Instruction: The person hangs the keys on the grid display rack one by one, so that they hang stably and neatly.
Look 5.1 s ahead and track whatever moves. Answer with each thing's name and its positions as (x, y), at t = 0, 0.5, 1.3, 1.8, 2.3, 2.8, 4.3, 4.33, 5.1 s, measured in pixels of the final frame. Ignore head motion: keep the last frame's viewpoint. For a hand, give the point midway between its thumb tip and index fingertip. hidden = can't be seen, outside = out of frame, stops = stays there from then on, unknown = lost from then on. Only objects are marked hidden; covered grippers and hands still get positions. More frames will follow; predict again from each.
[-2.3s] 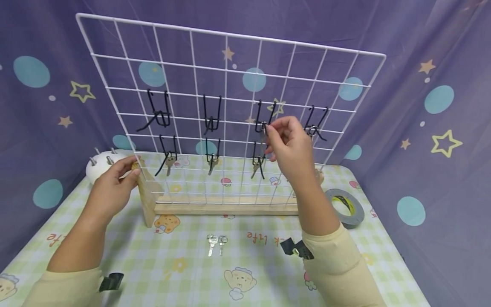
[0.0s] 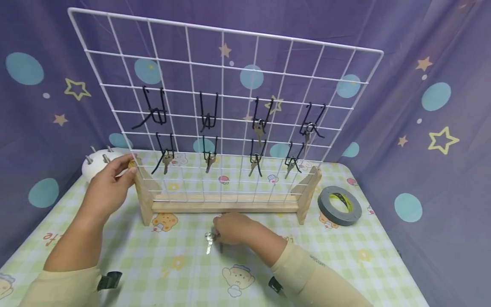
silver key on a ring: (221, 246) (223, 244) (223, 244) (225, 241) (213, 232) (200, 223) (205, 142) (205, 142) (213, 133)
right hand: (211, 237) (214, 238) (215, 237) (221, 232) (213, 226) (197, 216) (202, 132) (203, 132) (205, 120)

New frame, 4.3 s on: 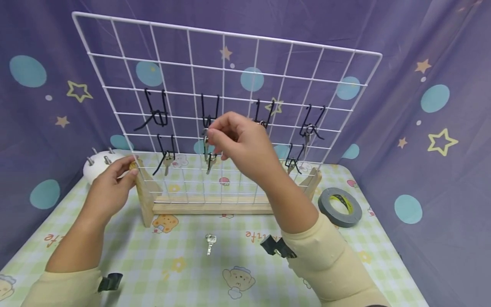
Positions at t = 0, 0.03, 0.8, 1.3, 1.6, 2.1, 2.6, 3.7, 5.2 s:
silver key on a ring: (206, 143) (206, 143) (213, 134) (207, 129) stops
silver key on a ring: (210, 244) (210, 244) (210, 244) (210, 244) (210, 244) (210, 244) (210, 244) (206, 240) (150, 182)
right hand: (203, 134) (204, 133) (206, 122) (208, 123) (209, 155) (202, 226) (202, 229) (200, 231) (145, 168)

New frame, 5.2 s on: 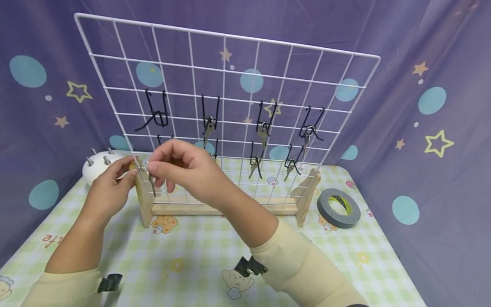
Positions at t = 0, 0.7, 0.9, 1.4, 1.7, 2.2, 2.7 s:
silver key on a ring: (152, 182) (139, 149) (144, 149) (154, 135) (159, 126) stops
right hand: (146, 168) (138, 136) (140, 135) (150, 124) (152, 119) (156, 117) (161, 157)

